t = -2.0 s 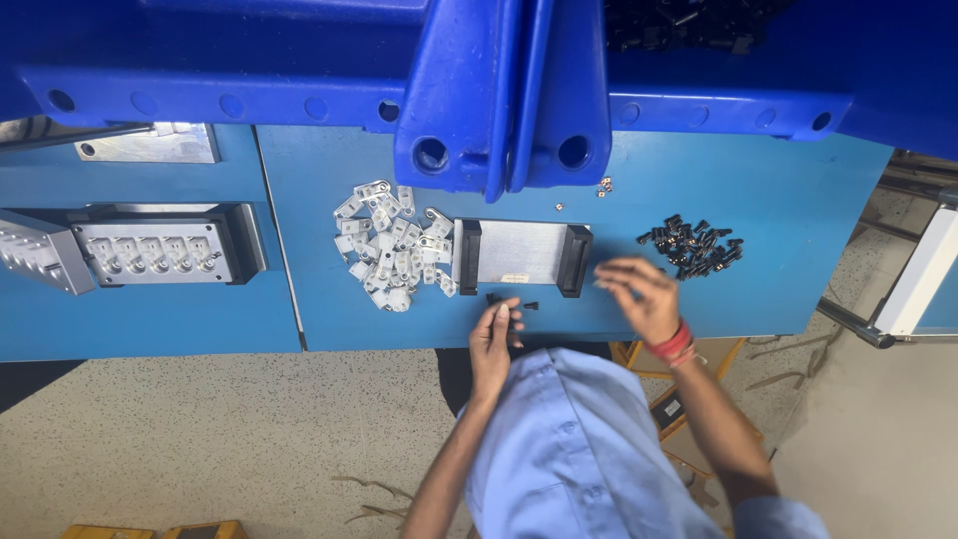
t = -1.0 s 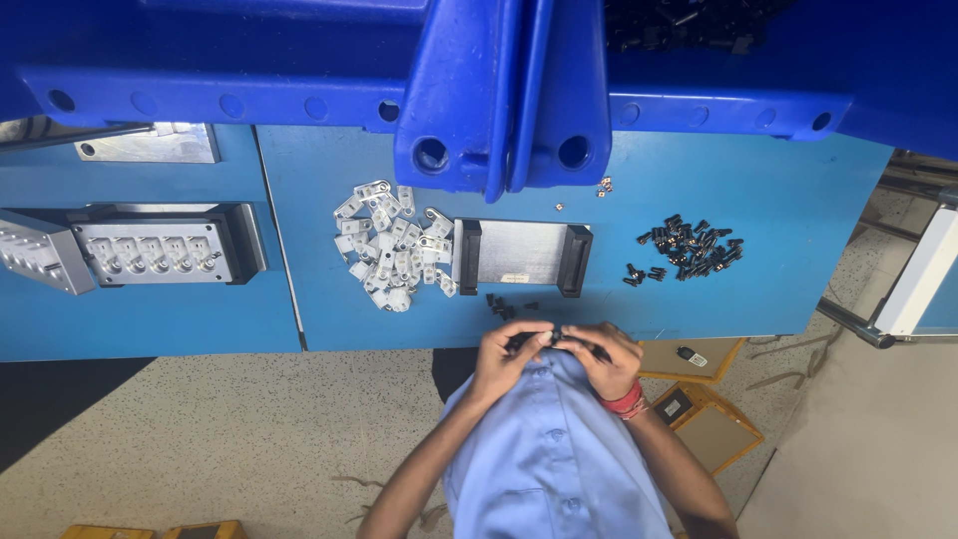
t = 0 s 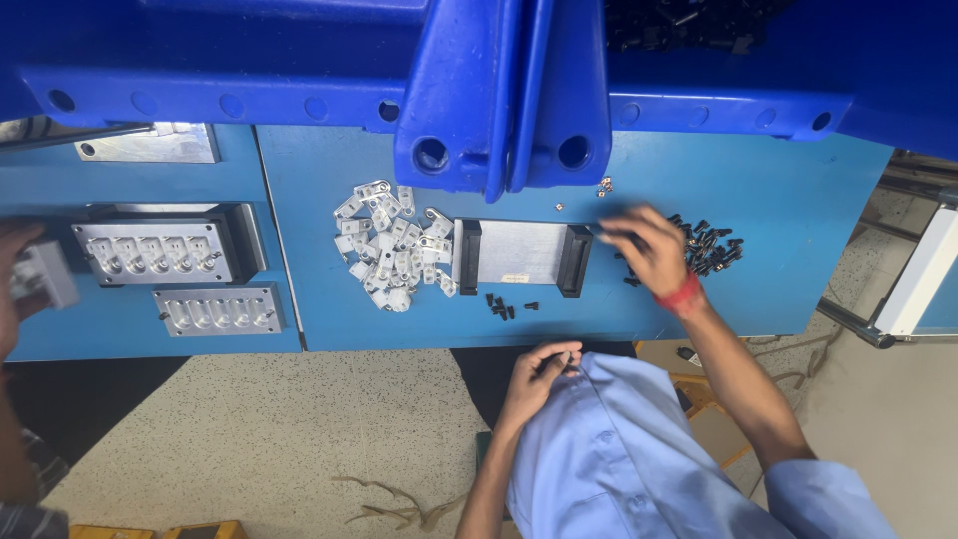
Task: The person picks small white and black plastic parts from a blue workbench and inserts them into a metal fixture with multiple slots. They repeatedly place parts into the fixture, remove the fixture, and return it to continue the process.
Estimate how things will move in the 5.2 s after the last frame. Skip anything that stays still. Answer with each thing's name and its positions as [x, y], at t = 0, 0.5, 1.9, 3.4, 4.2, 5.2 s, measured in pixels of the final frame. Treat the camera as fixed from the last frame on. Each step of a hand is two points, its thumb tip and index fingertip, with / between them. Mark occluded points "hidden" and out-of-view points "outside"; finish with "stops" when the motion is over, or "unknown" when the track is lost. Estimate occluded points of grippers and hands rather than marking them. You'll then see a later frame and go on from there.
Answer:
tiny metal contact: [558, 207] [590, 228] hidden hidden hidden hidden
left hand: [566, 354]/[577, 344] [539, 369]/[541, 354] [556, 344]/[557, 335] [557, 337]/[566, 336] [554, 348]/[560, 343] [571, 368]/[578, 358]
right hand: [605, 241]/[604, 224] [604, 236]/[602, 226] [595, 318]/[605, 306] [601, 300]/[611, 281] [587, 340]/[586, 325] [581, 373]/[583, 358]

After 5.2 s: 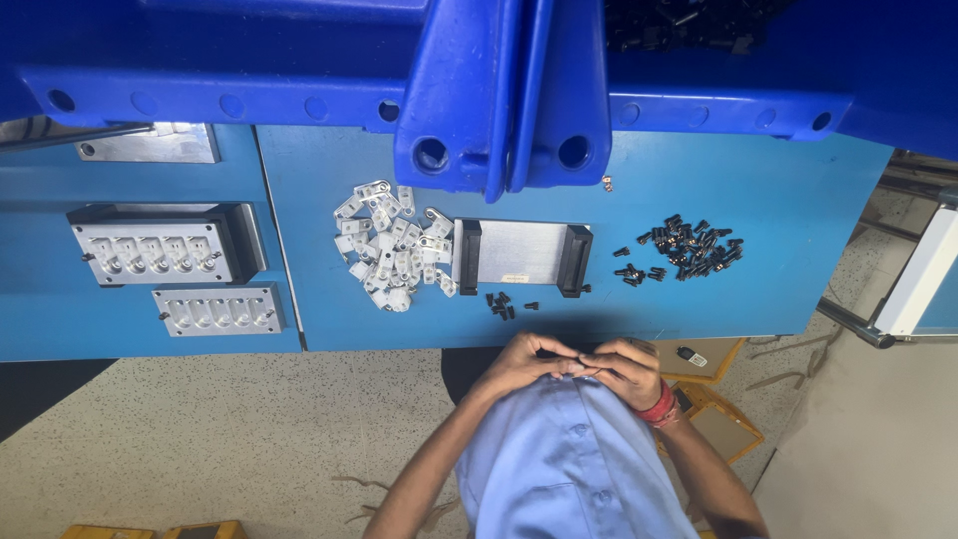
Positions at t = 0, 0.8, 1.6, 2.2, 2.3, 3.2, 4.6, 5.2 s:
small black plastic plunger: [579, 361] [609, 292] stops
small black plastic plunger: hidden hidden [542, 353] [551, 355] [551, 353] [589, 303] stops
left hand: [572, 367]/[579, 357] [568, 355]/[576, 344] [537, 348]/[549, 339] [548, 352]/[556, 343] [550, 346]/[555, 344] [569, 347]/[578, 341] [489, 357]/[490, 352] [520, 351]/[537, 350]
right hand: [583, 372]/[584, 357] [604, 207]/[624, 191] [545, 378]/[547, 369] [564, 365]/[570, 358] [566, 366]/[573, 356] [601, 323]/[594, 305] [493, 377]/[498, 357] [566, 362]/[576, 337]

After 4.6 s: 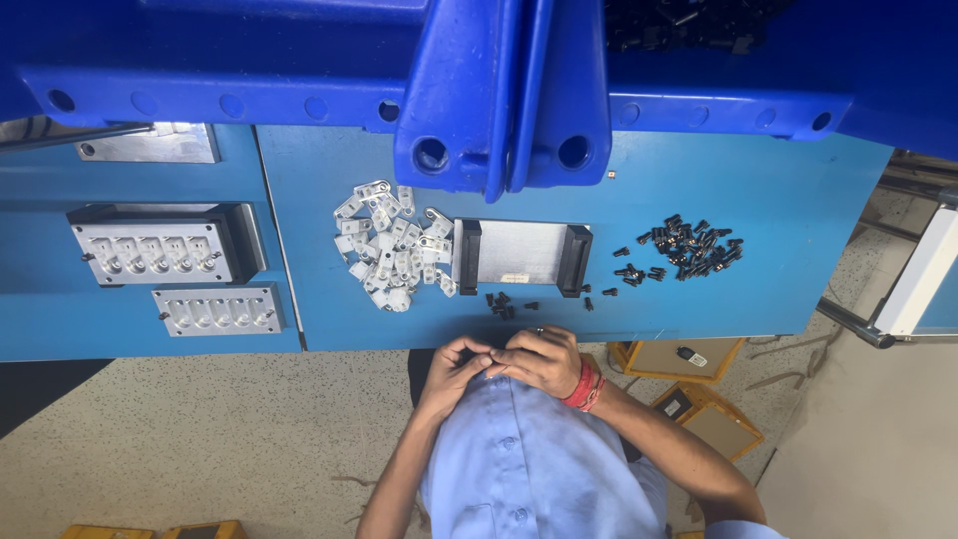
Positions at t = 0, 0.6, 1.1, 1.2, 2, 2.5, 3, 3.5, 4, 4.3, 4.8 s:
small black plastic plunger: [531, 305] [531, 305] [531, 305] [531, 305] [531, 305] [531, 305] [532, 306] [529, 350] hidden hidden hidden
left hand: [490, 357]/[491, 352] [521, 351]/[538, 350] [554, 358]/[567, 345] [552, 357]/[566, 345] [542, 367]/[547, 366] [561, 372]/[555, 369] [547, 322]/[537, 299] [528, 349]/[534, 342] [550, 386]/[543, 384] [507, 323]/[517, 330] [523, 357]/[530, 344]
right hand: [494, 377]/[500, 357] [567, 362]/[577, 337] [614, 267]/[627, 248] [617, 225]/[628, 204] [551, 373]/[552, 358] [566, 381]/[565, 363] [611, 267]/[616, 246] [594, 243]/[588, 236] [555, 392]/[548, 372] [590, 296]/[602, 274] [598, 125]/[595, 128]

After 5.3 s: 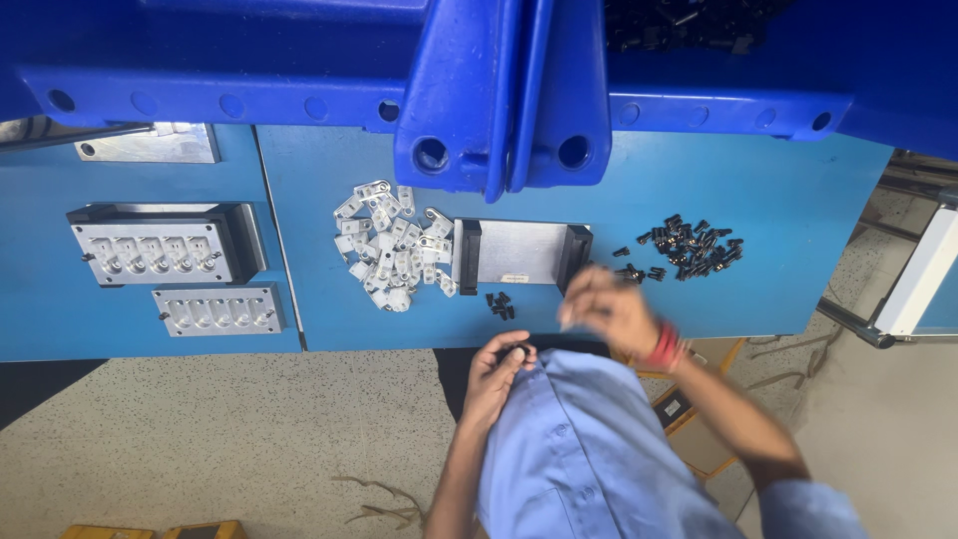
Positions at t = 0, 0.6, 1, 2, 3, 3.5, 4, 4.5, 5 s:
left hand: [520, 352]/[526, 336] [552, 368]/[548, 349] [528, 341]/[538, 331] [537, 351]/[544, 336] [600, 367]/[603, 345] [634, 366]/[634, 347] [572, 337]/[579, 325] [534, 357]/[536, 341] [526, 346]/[533, 338]
right hand: [572, 317]/[569, 314] [558, 368]/[554, 351] [605, 260]/[613, 242] [564, 367]/[568, 355] [618, 369]/[617, 357] [648, 366]/[645, 360] [616, 300]/[619, 275] [583, 120]/[582, 133] [538, 354]/[533, 335]

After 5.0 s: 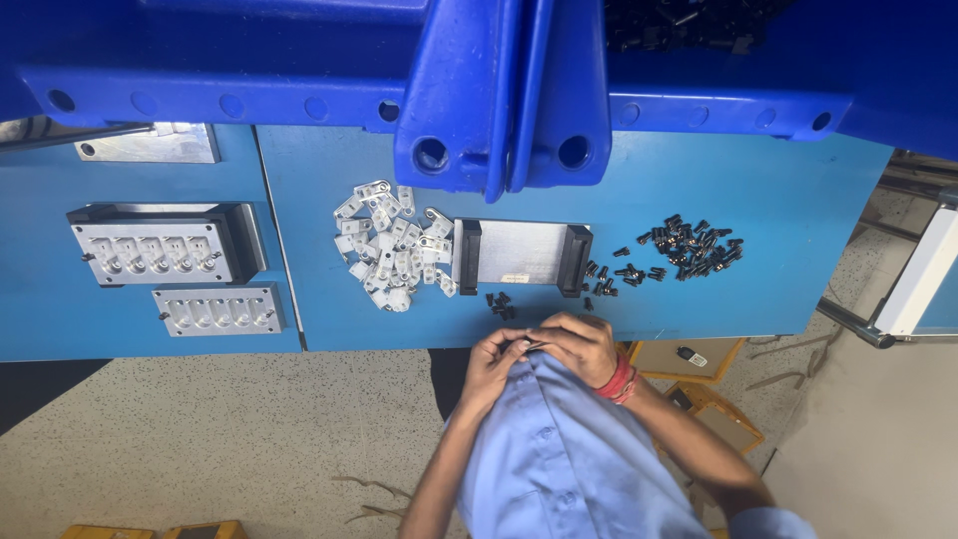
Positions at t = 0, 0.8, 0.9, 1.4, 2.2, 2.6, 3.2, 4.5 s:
small black plastic plunger: [527, 343] [572, 307] stops
small black plastic plunger: hidden hidden hidden [514, 328] [539, 360] [553, 307] stops
left hand: [525, 342]/[532, 334] [521, 327]/[514, 306] [514, 320]/[515, 299] [516, 331]/[519, 325] [546, 368]/[540, 356] [512, 333]/[515, 317] [513, 342]/[519, 335] [512, 307]/[509, 294]
right hand: [537, 351]/[532, 332] [571, 321]/[590, 300] [593, 290]/[608, 278] [596, 87]/[599, 94] [551, 363]/[545, 349] [600, 259]/[593, 253] [562, 313]/[547, 306] [581, 150]/[578, 144]

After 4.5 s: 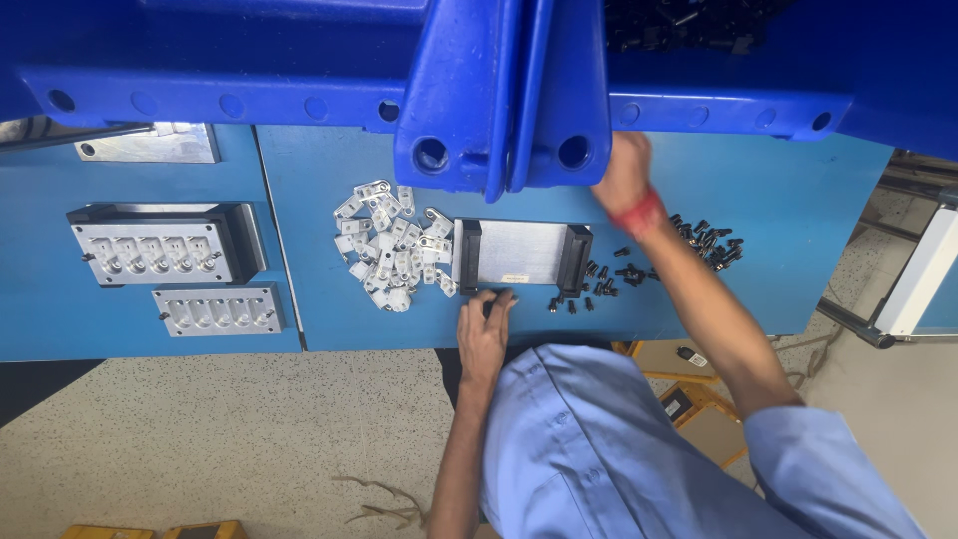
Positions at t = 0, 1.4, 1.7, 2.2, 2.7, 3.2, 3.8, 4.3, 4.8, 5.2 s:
left hand: [511, 305]/[508, 292] [495, 313]/[505, 294] [497, 326]/[496, 315] [508, 344]/[505, 342] [536, 347]/[521, 326] [488, 314]/[477, 307] [476, 328]/[476, 330] [445, 355]/[444, 359] [460, 356]/[456, 356] [542, 356]/[527, 338]
right hand: [580, 147]/[577, 142] [570, 290]/[561, 277] [543, 136]/[540, 141] [537, 349]/[536, 347] [559, 341]/[564, 321] [543, 201]/[543, 191] [533, 158]/[539, 160] [521, 129]/[523, 117] [474, 373]/[471, 353] [564, 360]/[569, 344]

